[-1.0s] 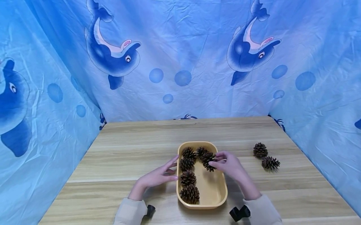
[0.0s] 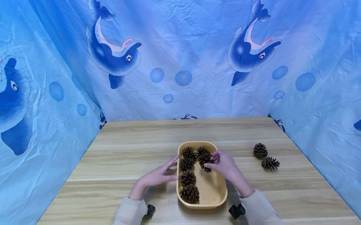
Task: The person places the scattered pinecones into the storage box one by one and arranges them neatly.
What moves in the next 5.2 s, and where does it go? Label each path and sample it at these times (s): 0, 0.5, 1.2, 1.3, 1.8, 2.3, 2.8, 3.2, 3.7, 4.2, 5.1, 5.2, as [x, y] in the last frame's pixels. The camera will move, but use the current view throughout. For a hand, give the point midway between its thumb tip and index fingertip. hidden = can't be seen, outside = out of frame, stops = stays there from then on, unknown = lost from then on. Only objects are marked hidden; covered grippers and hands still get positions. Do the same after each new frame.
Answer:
right hand: [206, 162] [203, 160] [204, 161] [204, 161] [206, 161] [206, 160] [211, 158] [220, 157] [234, 155] [249, 155] [271, 156] [274, 156]

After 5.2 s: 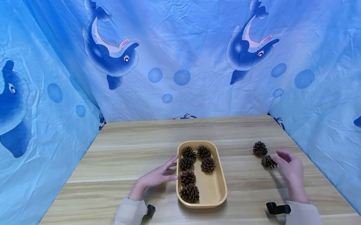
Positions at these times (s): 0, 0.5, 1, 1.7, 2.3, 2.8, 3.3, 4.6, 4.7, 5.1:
brown pinecone: [269, 162] [269, 162] [269, 162] [269, 162] [262, 157] [248, 158] [235, 157] [212, 169] [212, 169] [213, 172]
right hand: [273, 155] [280, 158] [278, 160] [275, 162] [270, 158] [255, 157] [241, 156] [215, 167] [214, 168] [213, 169]

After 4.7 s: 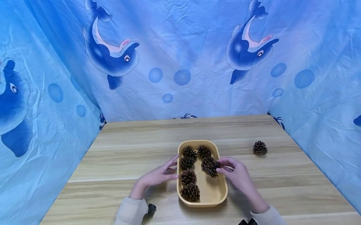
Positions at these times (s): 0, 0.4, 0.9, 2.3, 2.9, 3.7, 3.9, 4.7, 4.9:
brown pinecone: [212, 168] [213, 171] [213, 171] [211, 185] stops
right hand: [215, 167] [213, 168] [212, 170] [212, 171] [221, 163] [240, 151] [245, 148] [256, 139] [258, 139]

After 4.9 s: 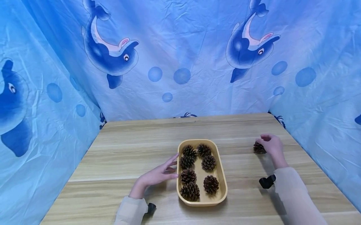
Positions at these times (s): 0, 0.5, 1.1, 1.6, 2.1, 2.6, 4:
brown pinecone: [259, 148] [259, 147] [260, 148] [256, 146] [248, 146] [242, 149] [213, 181]
right hand: [258, 138] [261, 141] [260, 143] [256, 141] [248, 142] [243, 144] [212, 178]

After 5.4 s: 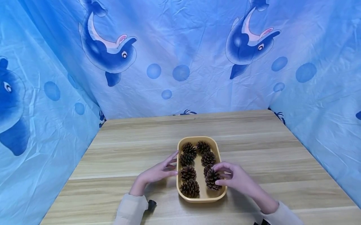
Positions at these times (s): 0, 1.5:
right hand: [211, 178] [213, 187]

